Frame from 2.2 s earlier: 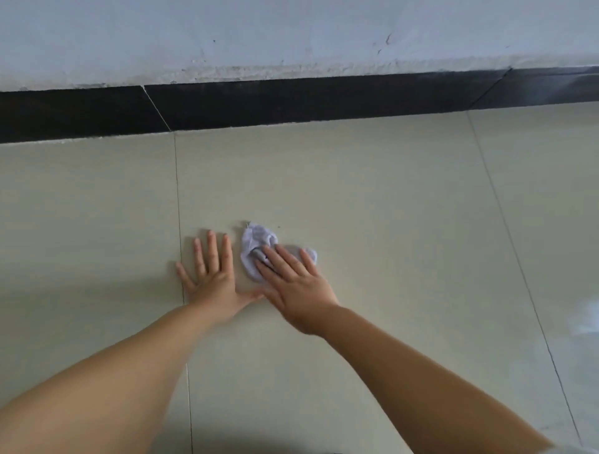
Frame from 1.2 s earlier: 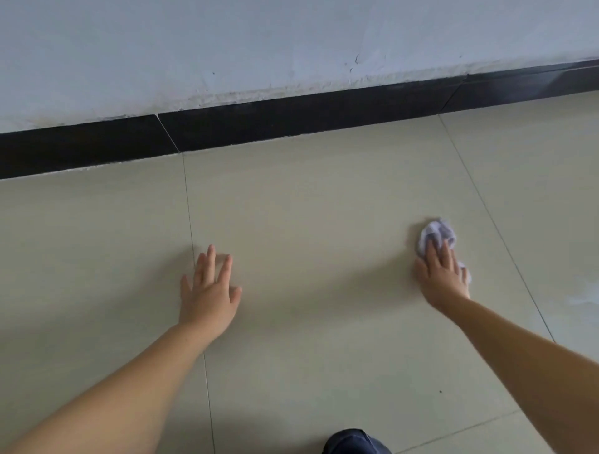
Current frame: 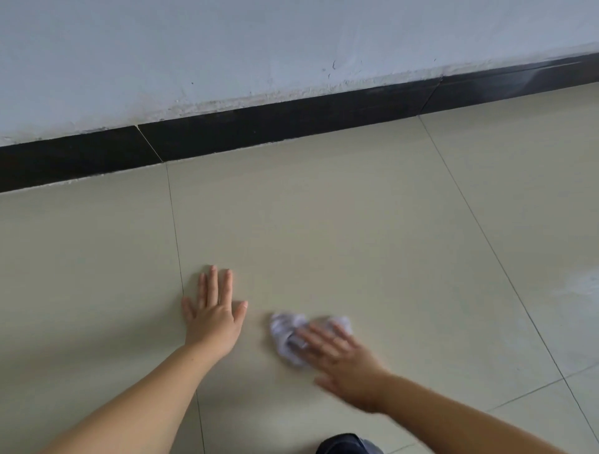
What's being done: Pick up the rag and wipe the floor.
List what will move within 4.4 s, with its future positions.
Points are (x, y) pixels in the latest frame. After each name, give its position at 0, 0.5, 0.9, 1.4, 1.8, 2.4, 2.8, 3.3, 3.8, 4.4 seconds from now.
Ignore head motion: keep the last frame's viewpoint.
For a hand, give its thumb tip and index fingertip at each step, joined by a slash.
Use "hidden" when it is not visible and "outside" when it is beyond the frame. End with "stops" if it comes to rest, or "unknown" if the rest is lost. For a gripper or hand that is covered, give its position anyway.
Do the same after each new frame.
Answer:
light purple rag: (301, 337) (370, 274) (364, 260) (329, 269) (319, 291) (320, 192) (316, 161) (352, 165) (456, 157) (472, 187)
left hand: (242, 297)/(223, 267) (251, 291)/(235, 265) (283, 262)/(265, 237) (296, 273)/(264, 234) (288, 267)/(266, 236) (291, 263)/(265, 235) (338, 252)/(295, 232) (354, 248)/(324, 228) (355, 248)/(326, 227) (349, 277)/(324, 252)
right hand: (317, 376)/(301, 340) (347, 317)/(354, 289) (362, 297)/(362, 265) (292, 307)/(320, 268) (301, 338)/(312, 298) (324, 226)/(314, 195) (320, 188)/(311, 164) (346, 188)/(341, 165) (443, 175)/(449, 155) (457, 209)/(461, 187)

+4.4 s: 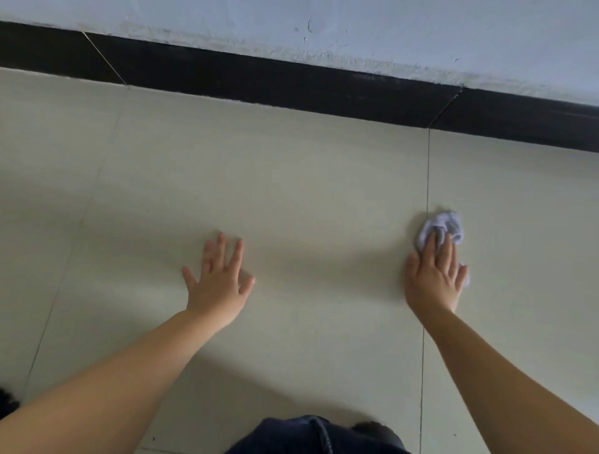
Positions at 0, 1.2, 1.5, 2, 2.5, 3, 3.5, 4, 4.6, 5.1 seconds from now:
light purple rag: (442, 236) (332, 302) (434, 314) (465, 320) (362, 302) (489, 248) (574, 281) (430, 214) (403, 175) (515, 175)
left hand: (251, 273)/(238, 237) (238, 307)/(231, 273) (239, 309)/(232, 274) (300, 291)/(300, 254) (317, 290)/(321, 257) (323, 268)/(318, 238) (395, 262)/(405, 227) (372, 263)/(368, 196) stops
right hand: (412, 254)/(432, 231) (327, 347)/(324, 311) (393, 332)/(417, 305) (442, 340)/(466, 315) (358, 339)/(354, 306) (451, 259)/(472, 240) (537, 289)/(558, 274) (424, 247)/(423, 219) (397, 201)/(396, 175) (476, 179)/(506, 172)

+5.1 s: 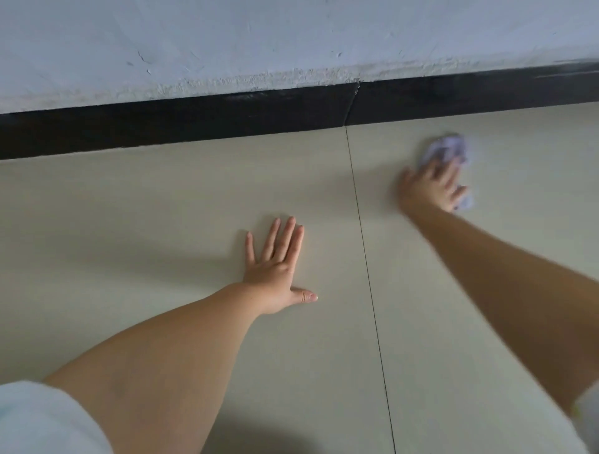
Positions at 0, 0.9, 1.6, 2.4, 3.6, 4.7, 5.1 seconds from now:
light purple rag: (447, 158) (386, 226) (483, 259) (446, 342) outside (474, 235) outside
left hand: (315, 294)/(297, 224) (317, 293)/(296, 225) (316, 291)/(297, 221) (383, 303)/(374, 262) (430, 297)/(417, 257) (458, 314)/(436, 245) (457, 314)/(437, 243)
right hand: (408, 172)/(439, 155) (359, 262)/(376, 225) (442, 275)/(474, 256) (402, 374)/(431, 340) (592, 326)/outside (497, 277)/(460, 239) outside

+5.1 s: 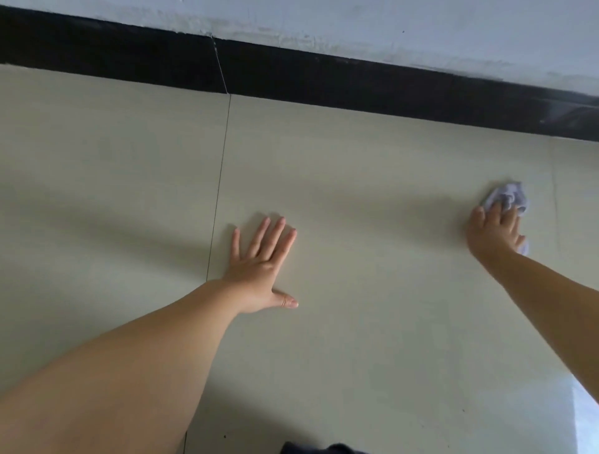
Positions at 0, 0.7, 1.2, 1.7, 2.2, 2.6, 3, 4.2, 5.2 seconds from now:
light purple rag: (506, 205) (429, 142) (287, 162) (415, 161) (538, 169) (401, 196) (549, 257) (531, 337) (548, 338)
left hand: (297, 301)/(290, 227) (297, 302)/(290, 227) (296, 301)/(289, 225) (292, 308)/(289, 224) (390, 282)/(372, 211) (393, 281)/(371, 213) (383, 277)/(371, 211) (348, 304)/(346, 263) (345, 302)/(348, 269)
right hand: (476, 212)/(499, 202) (413, 163)/(425, 140) (288, 192)/(282, 160) (386, 184)/(403, 156) (514, 183)/(529, 163) (379, 226)/(390, 196) (515, 262)/(537, 249) (507, 357)/(504, 328) (506, 340)/(530, 329)

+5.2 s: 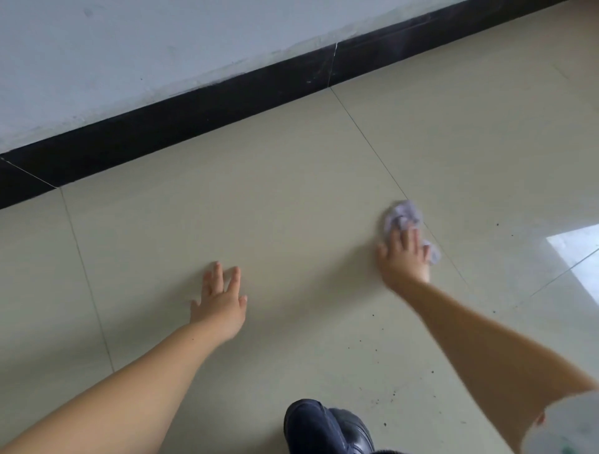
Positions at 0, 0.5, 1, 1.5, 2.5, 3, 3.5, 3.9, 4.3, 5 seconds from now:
light purple rag: (405, 224) (342, 240) (305, 215) (448, 173) (396, 93) (413, 97) (325, 195) (433, 191) (255, 291) hidden
left hand: (242, 291)/(235, 264) (243, 286)/(234, 265) (285, 221)/(277, 193) (323, 216)/(290, 174) (323, 222)/(290, 170) (324, 223)/(291, 172) (321, 224)/(295, 172) (273, 240)/(271, 208) (231, 330)/(223, 303) unknown
right hand: (380, 243)/(396, 225) (341, 278)/(336, 248) (302, 246)/(300, 221) (426, 186)/(438, 173) (382, 104)/(390, 91) (398, 109)/(409, 98) (318, 223)/(318, 203) (424, 217)/(423, 191) (267, 315)/(252, 290) unknown

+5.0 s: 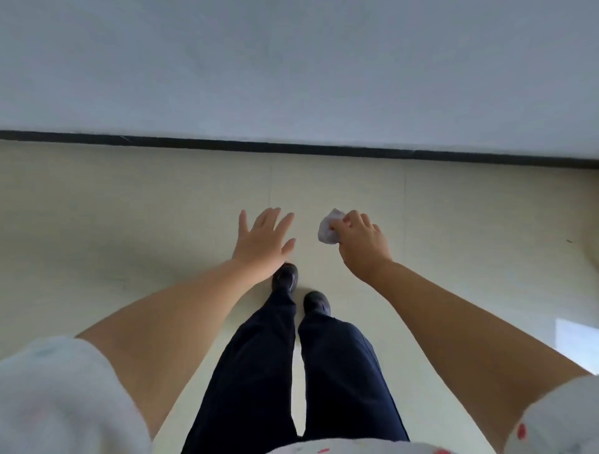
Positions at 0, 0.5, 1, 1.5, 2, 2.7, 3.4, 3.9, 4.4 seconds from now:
light purple rag: (331, 227) (142, 307) outside outside outside outside outside outside outside
left hand: (291, 236)/(288, 209) (100, 406)/(52, 389) outside outside outside outside outside outside outside
right hand: (348, 241)/(331, 222) (173, 300)/(140, 298) outside outside outside outside outside outside outside

